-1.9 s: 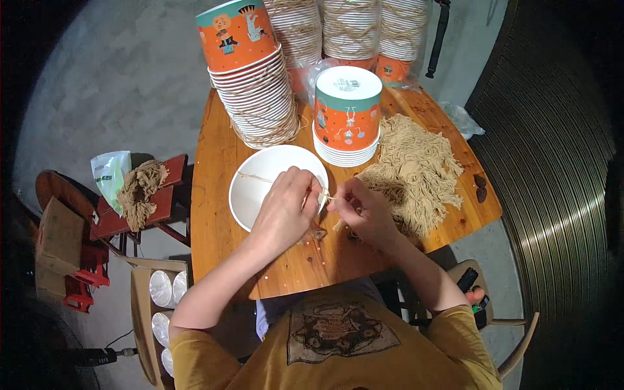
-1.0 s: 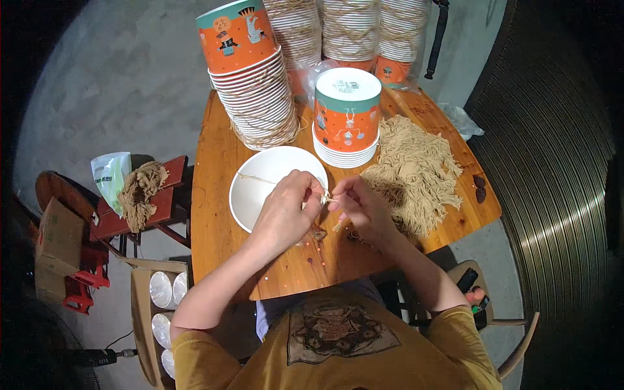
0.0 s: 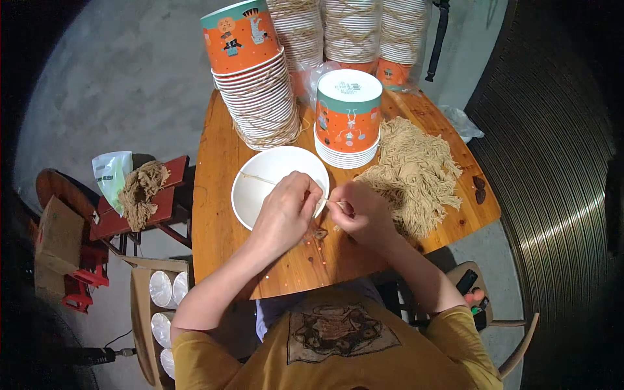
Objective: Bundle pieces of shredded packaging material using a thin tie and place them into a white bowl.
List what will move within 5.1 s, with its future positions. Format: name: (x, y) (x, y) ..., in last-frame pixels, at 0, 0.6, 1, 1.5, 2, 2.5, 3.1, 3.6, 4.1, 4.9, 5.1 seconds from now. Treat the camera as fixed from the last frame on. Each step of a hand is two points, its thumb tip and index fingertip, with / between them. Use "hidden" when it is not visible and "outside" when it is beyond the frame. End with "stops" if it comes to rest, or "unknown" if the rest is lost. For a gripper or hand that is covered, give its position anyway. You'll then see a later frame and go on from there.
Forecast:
orange paper bucket with white interior: (280, 193) (274, 200) (272, 199) (272, 193) (272, 194) (282, 191) (290, 195) (273, 68) outside (238, 34) (238, 34)
piece of tan twine: (267, 181) (294, 185) (281, 184) (277, 179) (280, 182) (289, 172) (299, 181) hidden hidden hidden hidden
left hand: (316, 196)/(309, 190) (288, 237)/(282, 229) (298, 221)/(301, 216) (303, 191)/(297, 201) (301, 203)/(302, 215) (310, 230)/(303, 218) (301, 221)/(299, 211) (221, 22)/(230, 16) outside (243, 130)/(248, 129) (293, 150)/(294, 142)
right hand: (333, 205)/(338, 200) (318, 188)/(312, 184) (303, 188)/(298, 184) (299, 180)/(295, 173) (305, 177)/(301, 174) (301, 175)/(301, 174) (303, 159)/(301, 160) (366, 34)/(345, 29) outside (366, 90)/(364, 84) (367, 107)/(367, 102)

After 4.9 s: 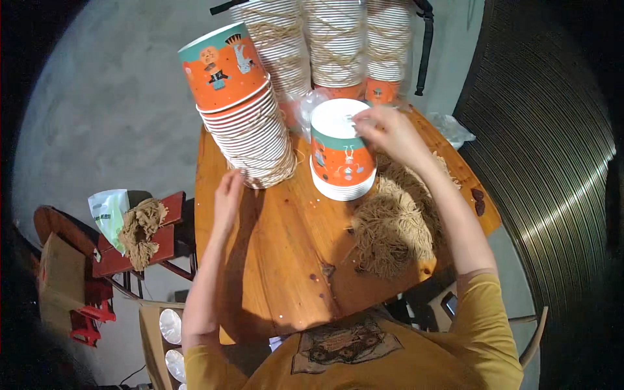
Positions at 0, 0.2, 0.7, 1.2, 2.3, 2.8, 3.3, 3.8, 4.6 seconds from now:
orange paper bucket with white interior: (342, 143) (343, 146) (342, 137) (322, 102) (278, 223) (276, 227) (276, 227) (276, 227) (281, 233)
piece of tan twine: hidden hidden hidden hidden hidden (422, 215) (346, 287) (326, 283) (330, 240)
left hand: (242, 170)/(246, 167) (295, 188)/(294, 179) (327, 177)/(313, 162) (337, 152)/(325, 123) (308, 268)/(306, 244) (340, 280)/(345, 254) (328, 302)/(329, 292) (317, 299)/(321, 284) (274, 250)/(280, 228)
right hand: (364, 123)/(362, 116) (366, 140)/(366, 134) (353, 113)/(355, 110) (412, 96)/(405, 91) (422, 213)/(425, 213) (422, 217)/(424, 216) (358, 288)/(361, 277) (332, 289)/(333, 282) (335, 242)/(338, 240)

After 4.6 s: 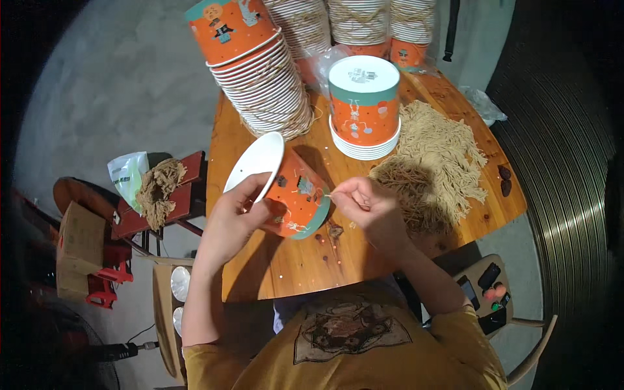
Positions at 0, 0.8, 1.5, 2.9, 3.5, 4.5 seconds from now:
orange paper bucket with white interior: (280, 187) (265, 197) (272, 192) (284, 183) (284, 192) (290, 196)
piece of tan twine: (331, 196) (287, 202) (295, 203) (327, 203) (327, 189) (325, 172)
left hand: (268, 204)/(278, 181) (249, 220)/(250, 201) (276, 214)/(273, 195) (309, 180)/(310, 187) (328, 193)/(331, 193) (332, 204)/(337, 205)
right hand: (337, 199)/(340, 197) (289, 205)/(291, 203) (298, 207)/(302, 201) (343, 212)/(349, 210) (329, 199)/(340, 195) (328, 157)/(329, 151)

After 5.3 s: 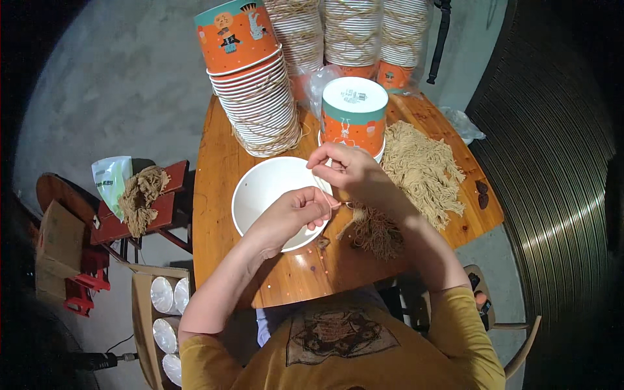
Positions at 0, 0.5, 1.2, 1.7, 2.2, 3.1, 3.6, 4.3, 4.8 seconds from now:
piece of tan twine: (327, 192) (330, 189) (332, 200) (320, 205) (322, 207) (331, 208) stops
left hand: (329, 203)/(333, 208) (328, 199)/(331, 206) (321, 215)/(323, 202) (321, 213)/(321, 194) (316, 211)/(318, 199) (322, 209)/(320, 204) (327, 207)/(325, 188) stops
right hand: (318, 173)/(317, 167) (336, 208)/(342, 201) (361, 180)/(355, 180) (329, 208)/(333, 205) (330, 207)/(334, 206) (338, 210)/(343, 209) (339, 208)/(345, 205) (339, 204)/(342, 199) (340, 200)/(341, 201)

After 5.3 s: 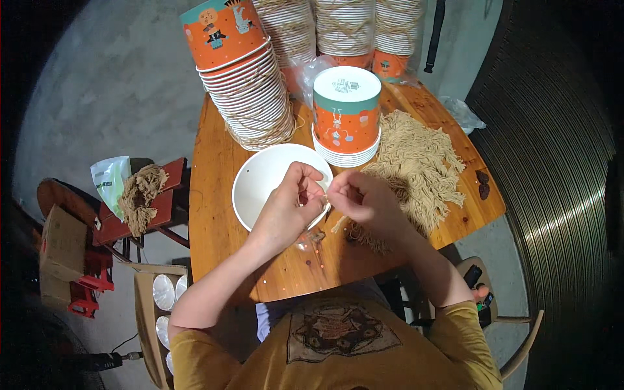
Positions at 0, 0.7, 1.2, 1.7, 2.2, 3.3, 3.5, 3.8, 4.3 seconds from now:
piece of tan twine: (327, 200) (327, 201) (329, 202) (329, 201) (337, 193) (286, 193) (291, 190) (294, 192) (289, 187)
left hand: (321, 199)/(316, 182) (318, 205)/(314, 193) (314, 200)/(314, 196) (314, 202)/(315, 197) (326, 216)/(311, 210) (288, 218)/(289, 214) (292, 222)/(289, 221) (295, 237)/(287, 230) (260, 233)/(265, 224)
right hand: (335, 195)/(337, 196) (335, 193)/(336, 198) (337, 196)/(340, 199) (341, 199)/(345, 200) (346, 180)/(342, 180) (291, 181)/(296, 176) (294, 173)/(299, 169) (300, 169)/(305, 168) (298, 167)/(299, 168)

